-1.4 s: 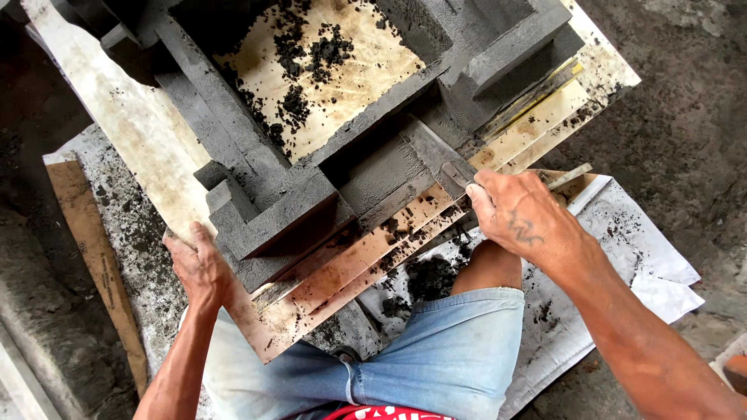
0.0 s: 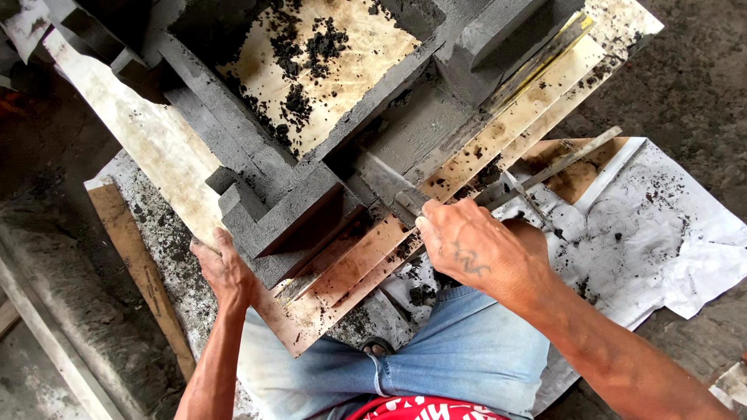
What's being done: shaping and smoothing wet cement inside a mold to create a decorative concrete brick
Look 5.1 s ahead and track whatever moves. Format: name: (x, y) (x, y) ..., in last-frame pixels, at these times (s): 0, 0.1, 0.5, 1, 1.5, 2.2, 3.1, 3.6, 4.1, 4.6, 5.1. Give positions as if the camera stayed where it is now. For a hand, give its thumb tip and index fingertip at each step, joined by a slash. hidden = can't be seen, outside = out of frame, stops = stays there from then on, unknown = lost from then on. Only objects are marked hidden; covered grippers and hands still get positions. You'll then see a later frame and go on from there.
narrow metal trowel with wooden handle: (405, 201) (402, 206) (433, 188) (446, 167) (412, 196) (397, 206) (458, 152) (469, 136) (500, 164) (520, 145) (499, 119)
left hand: (215, 233)/(204, 238) (215, 232)/(204, 238) (215, 230)/(206, 237) (215, 237)/(208, 242) (216, 236)/(206, 243) (212, 234)/(205, 241) (211, 234)/(201, 239) (212, 233)/(202, 238) (208, 232)/(188, 242) (210, 231)/(192, 241) (211, 230)/(199, 234)
right hand: (423, 220)/(428, 230) (423, 223)/(427, 235) (456, 218)/(460, 235) (468, 185)/(471, 201) (425, 221)/(427, 232) (419, 231)/(434, 247) (482, 172)/(489, 191) (492, 147)/(500, 168) (519, 200)/(528, 209) (513, 213)/(523, 209) (492, 180)/(503, 173)

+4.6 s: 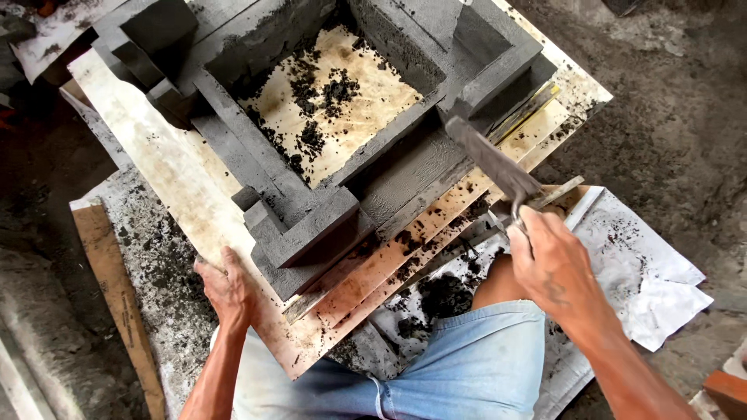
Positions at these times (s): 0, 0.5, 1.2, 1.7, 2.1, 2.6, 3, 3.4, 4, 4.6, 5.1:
narrow metal trowel with wooden handle: (514, 181) (493, 160) (487, 165) (494, 163) (595, 225) (538, 277) (503, 189) (492, 160) (487, 160) (489, 160) (500, 213)
right hand: (509, 238)/(516, 235) (489, 211)/(497, 205) (479, 210)/(486, 208) (486, 218)/(491, 211) (574, 259)/(562, 259) (543, 291)/(541, 321) (483, 235)/(499, 245) (475, 200)/(494, 215) (473, 198)/(489, 213) (474, 199)/(488, 215) (511, 247)/(517, 259)

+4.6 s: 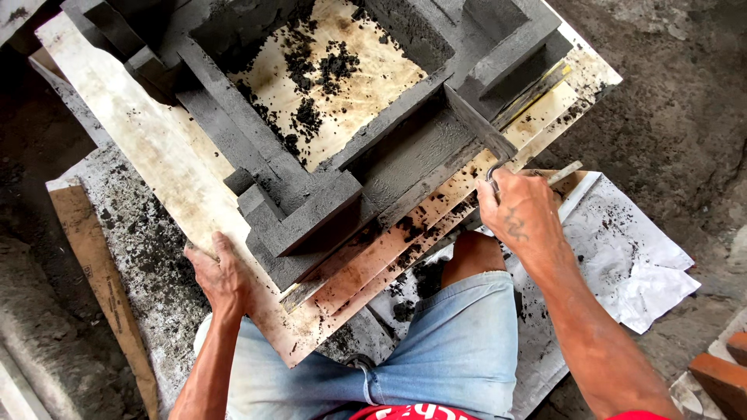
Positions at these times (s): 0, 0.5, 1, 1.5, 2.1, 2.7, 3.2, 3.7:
narrow metal trowel with wooden handle: (497, 142) (507, 199) (477, 161) (484, 153) (506, 194) (475, 167) (449, 185) (417, 211)
left hand: (212, 237)/(200, 242) (213, 236)/(186, 248) (215, 234)/(189, 245) (215, 231)/(186, 247) (215, 233)/(182, 251) (214, 236)/(198, 240) (214, 240)/(197, 243) (215, 239)/(200, 246)
right hand: (480, 184)/(493, 201) (518, 234)/(522, 247) (505, 173)/(511, 196) (508, 170)/(516, 197) (533, 212)/(542, 242) (498, 177)/(504, 202) (472, 198)/(470, 221) (441, 226)/(439, 244)

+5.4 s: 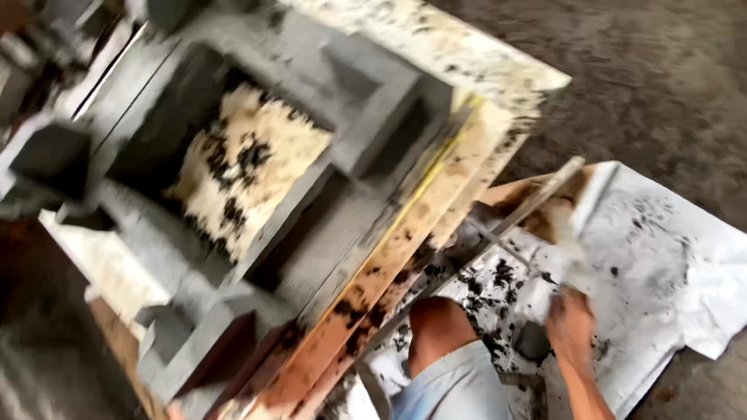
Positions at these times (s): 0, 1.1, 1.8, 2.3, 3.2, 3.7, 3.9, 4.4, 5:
narrow metal trowel with wooden handle: (570, 259) outside (355, 348) (315, 325) (315, 324) (365, 313) (346, 290) (318, 277) (314, 284)
right hand: (551, 289)/(555, 290) outside (374, 343)/(378, 323) (349, 320)/(352, 310) (347, 320)/(349, 308) (371, 360)/(382, 366) (346, 325)/(361, 339) (323, 299)/(335, 324) (320, 311)/(344, 337)

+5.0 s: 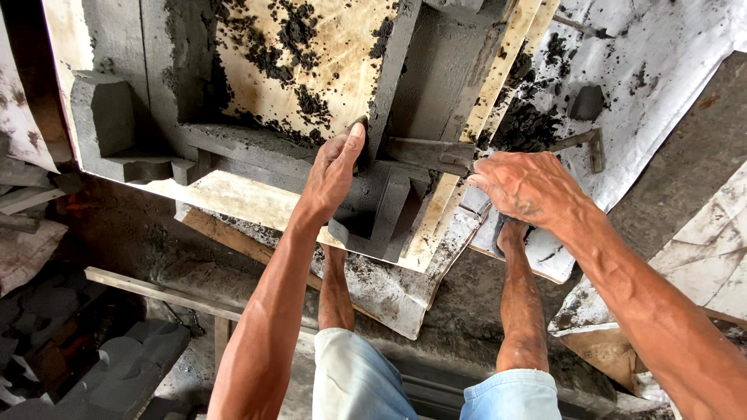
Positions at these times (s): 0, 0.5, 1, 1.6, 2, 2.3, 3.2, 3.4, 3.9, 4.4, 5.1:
narrow metal trowel with wooden handle: (451, 157) (520, 169) (482, 120) (477, 102) (474, 115) (468, 123) (453, 156) (454, 158) (500, 161) (505, 116) (496, 64)
left hand: (357, 127)/(348, 164) (355, 131)/(337, 157) (357, 120)/(362, 157) (363, 114)/(365, 153) (366, 104)/(376, 148) (363, 115)/(360, 153) (363, 114)/(359, 153) (360, 113)/(361, 151) (365, 119)/(348, 148) (373, 97)/(350, 128) (374, 90)/(372, 112)
right hand: (472, 177)/(492, 187) (551, 200)/(543, 195) (504, 154)/(507, 161) (500, 123)/(506, 144) (492, 133)/(506, 159) (489, 140)/(502, 164) (484, 177)/(493, 189) (485, 180)/(494, 191) (532, 190)/(524, 184) (523, 144)/(519, 155) (522, 85)/(542, 109)

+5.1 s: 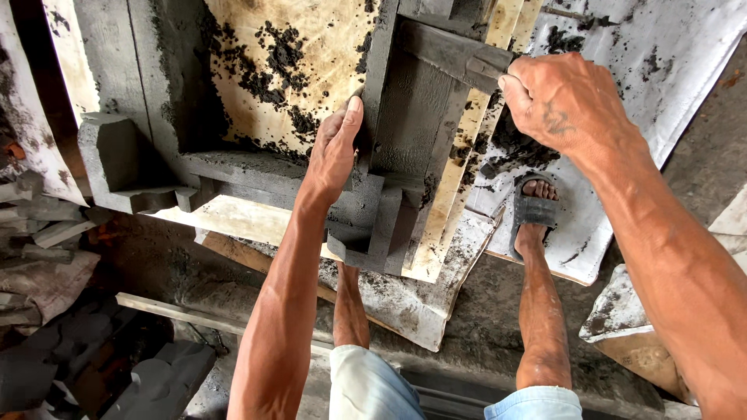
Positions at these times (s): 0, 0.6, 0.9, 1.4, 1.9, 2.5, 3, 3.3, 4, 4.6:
narrow metal trowel with wooden handle: (481, 65) (468, 100) (463, 117) (455, 144) (448, 164) (601, 144) (503, 254) (569, 271) (383, 130) (375, 125)
left hand: (354, 104)/(357, 126) (354, 104)/(339, 134) (354, 103)/(342, 135) (350, 106)/(349, 139) (350, 104)/(341, 138) (352, 97)/(331, 131) (359, 95)/(341, 114) (349, 86)/(345, 79) (346, 71)/(359, 71) (342, 55)/(363, 50)
right hand: (510, 84)/(534, 107) (498, 118)/(525, 137) (493, 137)/(512, 154) (484, 165)/(493, 181) (474, 178)/(482, 193) (585, 205)/(600, 196) (473, 288)/(480, 288) (577, 327)/(548, 318) (406, 147)/(393, 151) (394, 134)/(381, 145)

